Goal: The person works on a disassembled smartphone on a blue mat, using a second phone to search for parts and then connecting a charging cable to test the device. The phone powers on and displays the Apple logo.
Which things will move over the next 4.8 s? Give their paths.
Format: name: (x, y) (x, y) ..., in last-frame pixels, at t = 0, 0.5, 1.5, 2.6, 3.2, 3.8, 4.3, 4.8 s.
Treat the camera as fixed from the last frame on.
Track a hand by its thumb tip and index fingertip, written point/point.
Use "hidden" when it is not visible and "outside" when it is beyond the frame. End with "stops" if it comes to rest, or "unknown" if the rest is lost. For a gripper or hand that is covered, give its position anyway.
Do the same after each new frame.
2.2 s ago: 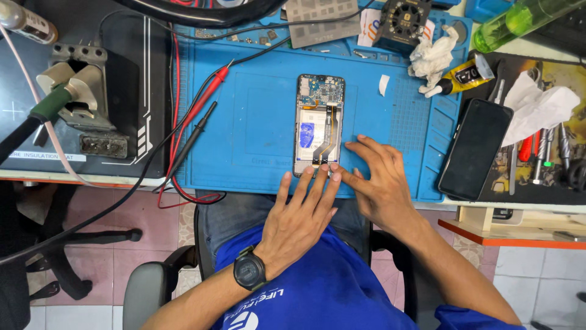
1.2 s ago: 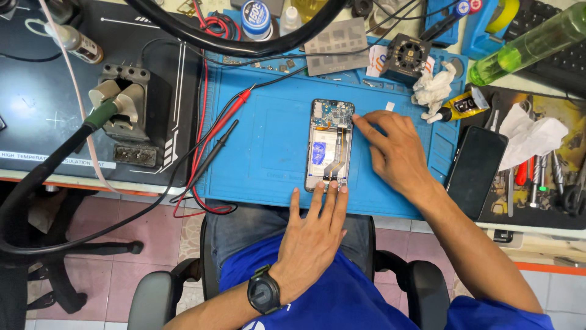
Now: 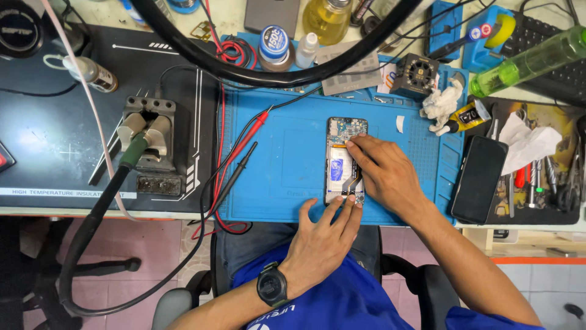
intact black smartphone: (479, 180) (479, 180) (479, 180) (481, 173) (442, 185) stops
left hand: (353, 232)/(357, 204) (349, 233)/(358, 204) (347, 231)/(349, 202) (344, 221)/(350, 203) (340, 220)/(345, 198) (334, 222)/(334, 198) stops
right hand: (362, 165)/(350, 143) (360, 164)/(349, 141) (356, 148)/(336, 140) (447, 188)/(517, 176) (451, 194)/(486, 176) (463, 221)/(459, 207) (429, 223)/(485, 187) (430, 215)/(446, 192)

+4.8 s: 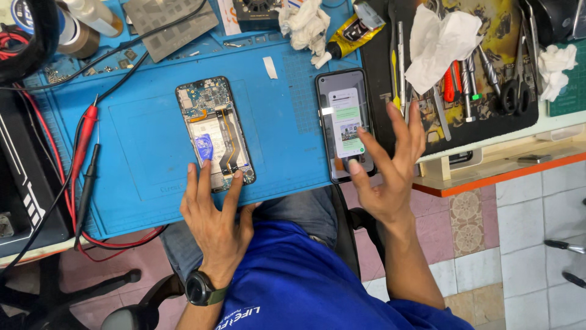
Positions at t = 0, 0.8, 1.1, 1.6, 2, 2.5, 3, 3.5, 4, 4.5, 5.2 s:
right hand: (347, 163)/(358, 132) (364, 145)/(377, 118) (372, 159)/(377, 127) (337, 137)/(356, 91) (338, 120)/(360, 79) (330, 123)/(354, 80) (342, 119)/(365, 82) (324, 126)/(348, 79) (337, 116)/(362, 77) (387, 116)/(368, 103) (371, 121)/(354, 121)

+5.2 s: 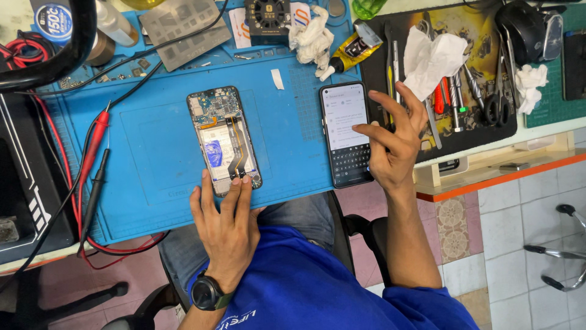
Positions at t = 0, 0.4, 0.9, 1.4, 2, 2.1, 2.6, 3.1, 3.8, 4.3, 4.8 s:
left hand: (256, 205)/(246, 178) (262, 206)/(251, 180) (264, 207)/(248, 195) (258, 210)/(239, 179) (255, 209)/(238, 181) (256, 209)/(237, 181) (255, 210)/(237, 181) (257, 206)/(239, 175) (243, 211)/(242, 180) (259, 215)/(256, 181) (277, 222)/(258, 181)
right hand: (371, 131)/(355, 131) (396, 139)/(385, 127) (272, 198)/(250, 176) (266, 202)/(246, 181) (257, 202)/(245, 181) (255, 202)/(244, 181) (296, 203)/(288, 190) (362, 154)/(351, 136) (380, 161)/(362, 137) (364, 168)/(360, 137) (342, 169)/(348, 144)

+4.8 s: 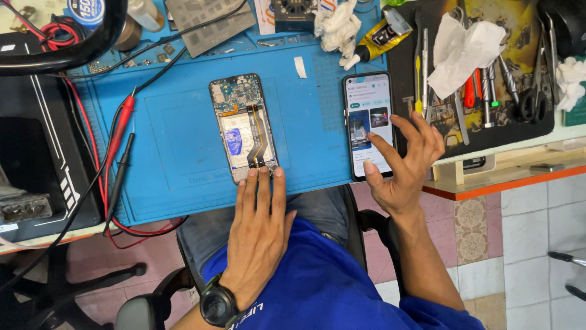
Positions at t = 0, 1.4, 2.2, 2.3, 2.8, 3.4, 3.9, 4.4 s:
right hand: (361, 161)/(367, 136) (366, 166)/(370, 143) (372, 155)/(377, 138) (358, 167)/(361, 148) (367, 157)/(371, 139) (371, 154)/(375, 138) (412, 140)/(417, 146) (382, 150)/(387, 135)

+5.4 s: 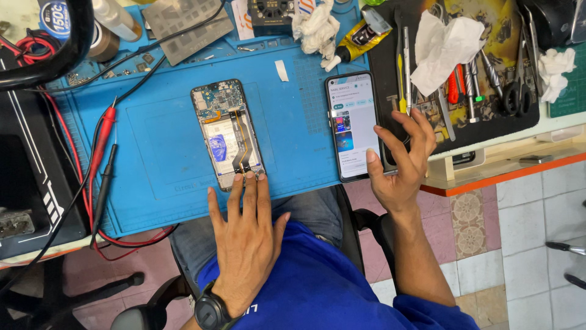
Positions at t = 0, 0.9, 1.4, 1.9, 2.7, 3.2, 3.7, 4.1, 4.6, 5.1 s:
right hand: (366, 150)/(374, 131) (353, 170)/(354, 146) (348, 153)/(364, 117) (383, 141)/(390, 112) (386, 140)/(368, 142) (388, 139)/(370, 135) (384, 143)/(369, 137) (404, 128)/(392, 112) (397, 136)/(385, 122) (380, 141)/(375, 133)

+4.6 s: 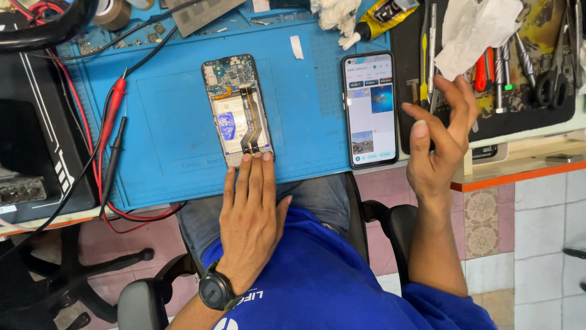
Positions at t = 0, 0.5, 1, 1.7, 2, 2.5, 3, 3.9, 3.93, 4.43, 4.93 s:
disassembled smartphone with exposed battery: (238, 110) (238, 110) (238, 110) (238, 110) (238, 110) (238, 110) (238, 110) (252, 106) (253, 104) (227, 150) (133, 275)
left hand: (287, 198)/(265, 155) (287, 197)/(263, 156) (286, 195)/(267, 156) (283, 183)/(264, 150) (285, 186)/(263, 149) (273, 175)/(269, 151) (281, 179)/(267, 152) (255, 111)/(204, 90) (256, 112)/(207, 88) (231, 167)/(219, 126) (119, 301)/(131, 234)
right hand: (414, 123)/(403, 108) (396, 128)/(390, 120) (399, 125)/(395, 115) (399, 126)/(398, 117) (294, 144)/(293, 104) (247, 119)/(252, 81) (241, 116)/(239, 93) (301, 125)/(303, 91) (302, 123)/(305, 89) (296, 142)/(288, 119) (219, 201)/(211, 201)

